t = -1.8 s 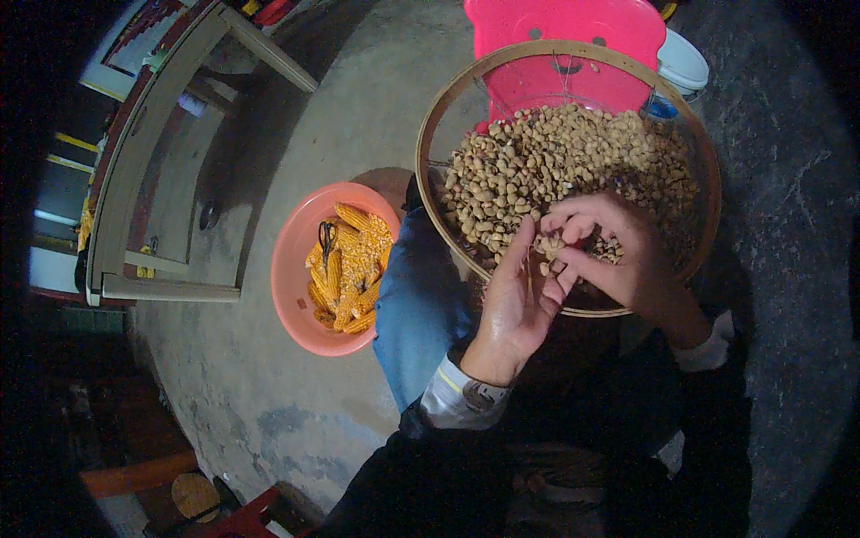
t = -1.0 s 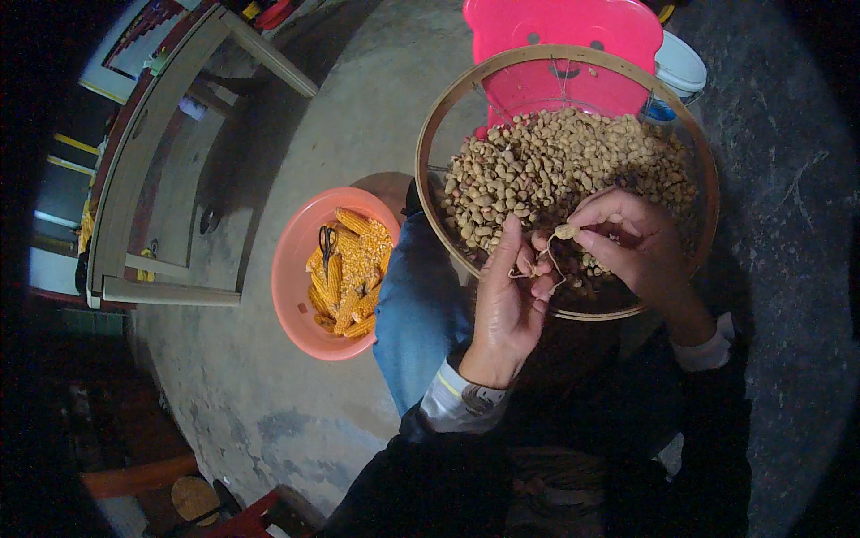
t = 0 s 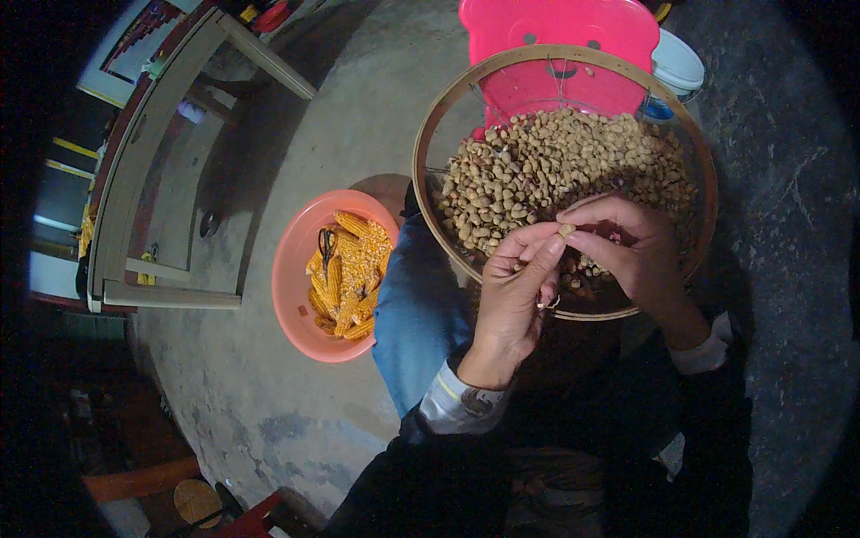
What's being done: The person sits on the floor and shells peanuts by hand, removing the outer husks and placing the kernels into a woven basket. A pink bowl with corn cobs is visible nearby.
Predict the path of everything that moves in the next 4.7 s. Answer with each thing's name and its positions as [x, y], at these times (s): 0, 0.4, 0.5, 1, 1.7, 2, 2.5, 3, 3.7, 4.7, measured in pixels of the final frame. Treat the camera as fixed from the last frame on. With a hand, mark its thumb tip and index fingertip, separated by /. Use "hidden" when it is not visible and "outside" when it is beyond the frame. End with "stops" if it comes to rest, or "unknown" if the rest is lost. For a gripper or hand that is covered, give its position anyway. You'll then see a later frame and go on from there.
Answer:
handful of peanuts: [547, 296] [549, 297] [547, 296] [550, 290] [545, 284] [519, 270] [515, 266] [525, 255] [553, 267] [557, 259]
peanut pod with stem: [566, 231] [567, 232] [564, 230] [559, 235] [561, 229] [584, 235] [553, 354] hidden hidden hidden
peanut pod with stem: hidden hidden hidden hidden hidden hidden hidden [567, 294] [707, 146] [623, 195]
left hand: [556, 243]/[557, 229] [557, 244]/[557, 238] [554, 242]/[555, 237] [554, 241]/[555, 224] [526, 228]/[546, 225] [492, 223]/[509, 224] [491, 218]/[506, 204] [483, 218]/[527, 203] [545, 236]/[567, 216] [564, 249]/[572, 227]
right hand: [574, 238]/[572, 223] [575, 239]/[573, 227] [573, 238]/[569, 224] [565, 250]/[560, 230] [579, 233]/[570, 213] [586, 245]/[579, 226] [576, 355]/[565, 344] [591, 291]/[583, 267] [722, 163]/[704, 142] [636, 198]/[617, 178]

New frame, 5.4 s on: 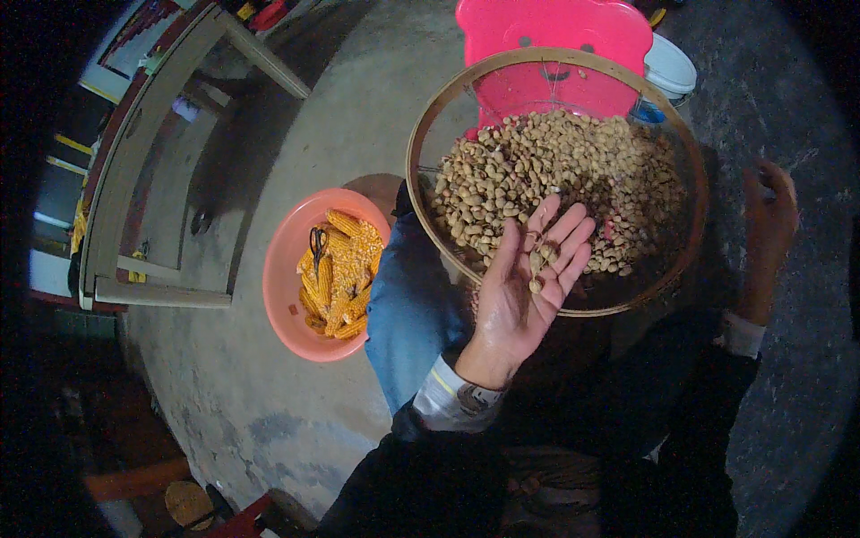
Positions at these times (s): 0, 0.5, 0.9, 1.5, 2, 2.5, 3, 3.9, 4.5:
peanut pod: hidden hidden [554, 243] [557, 239] [559, 236] [580, 232] [577, 233] [599, 214] [567, 242]
left hand: [508, 220]/[557, 198] [525, 231]/[559, 208] [531, 229]/[560, 217] [549, 238]/[564, 229] [540, 231]/[558, 219] [558, 237]/[564, 232] [557, 242]/[562, 237] [541, 235]/[551, 219] [551, 239]/[562, 221]
right hand: [747, 170]/[754, 159] [561, 276]/[559, 253] [572, 255]/[566, 234] [577, 251]/[573, 235] [579, 262]/[574, 254] [585, 247]/[587, 222] [581, 244]/[581, 225] [600, 226]/[596, 209] [572, 254]/[572, 234]

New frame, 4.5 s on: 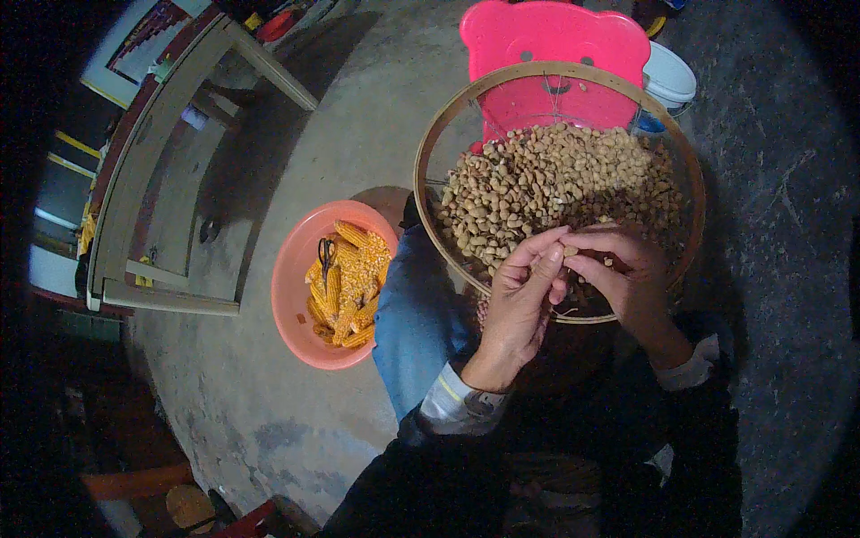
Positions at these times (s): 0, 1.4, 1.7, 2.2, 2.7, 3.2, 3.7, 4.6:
handful of peanuts: hidden [543, 269] [532, 264] hidden hidden hidden hidden [567, 278]
left hand: [552, 248]/[564, 231] [573, 259]/[572, 234] [559, 252]/[560, 231] [573, 261]/[568, 242] [557, 254]/[557, 247] [536, 238]/[562, 230] [539, 239]/[565, 228] [509, 230]/[567, 211]

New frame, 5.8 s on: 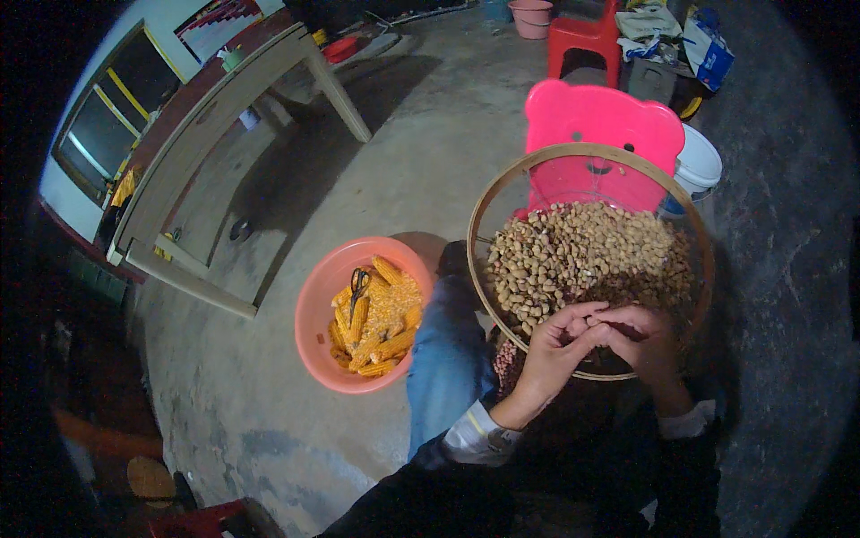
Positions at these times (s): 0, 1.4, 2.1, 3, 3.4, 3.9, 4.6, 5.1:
peanut pod: [595, 323] [600, 319] [595, 315] [624, 299] [623, 299] hidden hidden hidden
left hand: [599, 331]/[602, 307] [581, 308]/[604, 299] [572, 303]/[596, 305] [590, 360]/[612, 353] [600, 394]/[614, 393] [537, 295]/[566, 292] [521, 286]/[570, 266] [549, 298]/[578, 279]
right hand: [600, 332]/[600, 319] [610, 315]/[599, 309] [612, 311]/[598, 304] [644, 295]/[635, 284] [643, 294]/[634, 283] [735, 272]/[741, 253] [603, 330]/[598, 314] [588, 339]/[592, 324]

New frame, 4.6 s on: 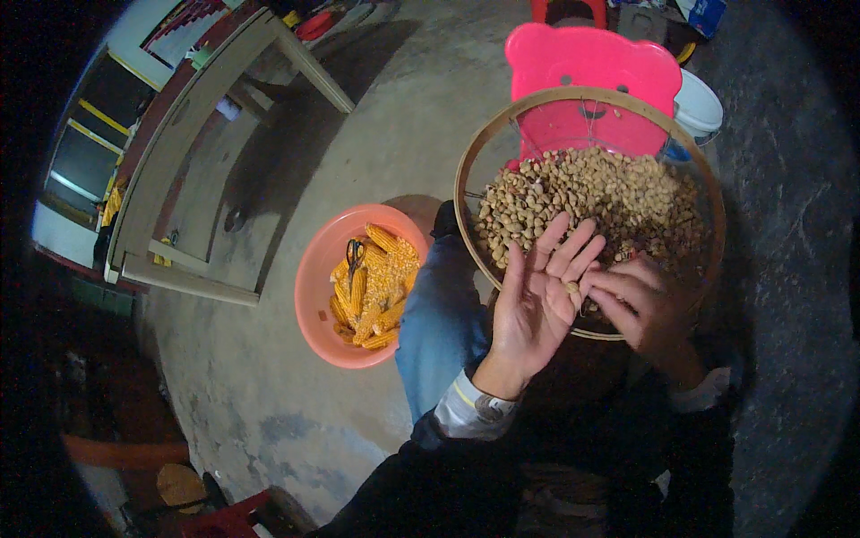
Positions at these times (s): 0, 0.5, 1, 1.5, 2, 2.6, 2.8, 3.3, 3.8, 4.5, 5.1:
peanut pod: [574, 292] [587, 287] [601, 275] [598, 276] [595, 288] [605, 275] [609, 273] [598, 274] [599, 276] [597, 276] [718, 217]
left hand: [513, 242]/[566, 215] [545, 253]/[576, 230] [593, 282]/[595, 269] [589, 287]/[592, 270] [590, 294]/[597, 277] [588, 280]/[598, 264] [591, 278]/[601, 263] [584, 280]/[590, 266] [586, 278]/[601, 262] [586, 275]/[600, 259] [588, 337]/[603, 330]
right hand: [608, 286]/[602, 268] [592, 296]/[596, 280] [605, 288]/[609, 272] [604, 290]/[608, 277] [601, 300]/[609, 287] [615, 276]/[619, 270] [620, 275]/[623, 268] [609, 291]/[612, 279] [611, 286]/[613, 269] [608, 287]/[611, 275] [724, 223]/[725, 218]

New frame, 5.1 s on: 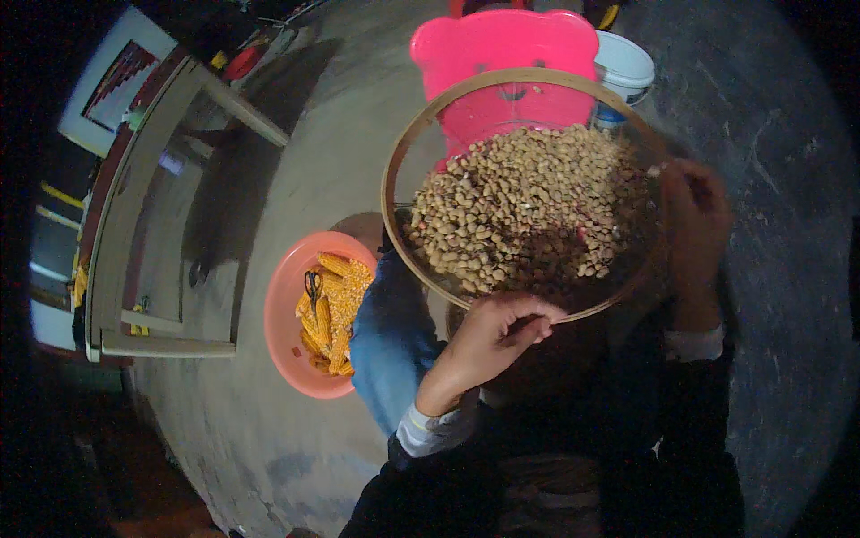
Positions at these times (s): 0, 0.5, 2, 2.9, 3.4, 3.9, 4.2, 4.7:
peanut pod: hidden hidden hidden hidden [531, 278] [521, 257] [509, 256] [508, 256]
left hand: [539, 325]/[554, 315] [544, 346]/[537, 339] [552, 336]/[552, 322] [361, 259]/[369, 242] [372, 256]/[386, 240] [416, 255]/[425, 239] [498, 270]/[493, 243] [503, 269]/[500, 248]
right hand: [663, 176]/[663, 169] [705, 167]/[705, 161] [588, 165]/[585, 161] [576, 203]/[574, 193] [538, 289]/[532, 278] [533, 265]/[525, 256] [524, 267]/[516, 250] [521, 270]/[515, 250]

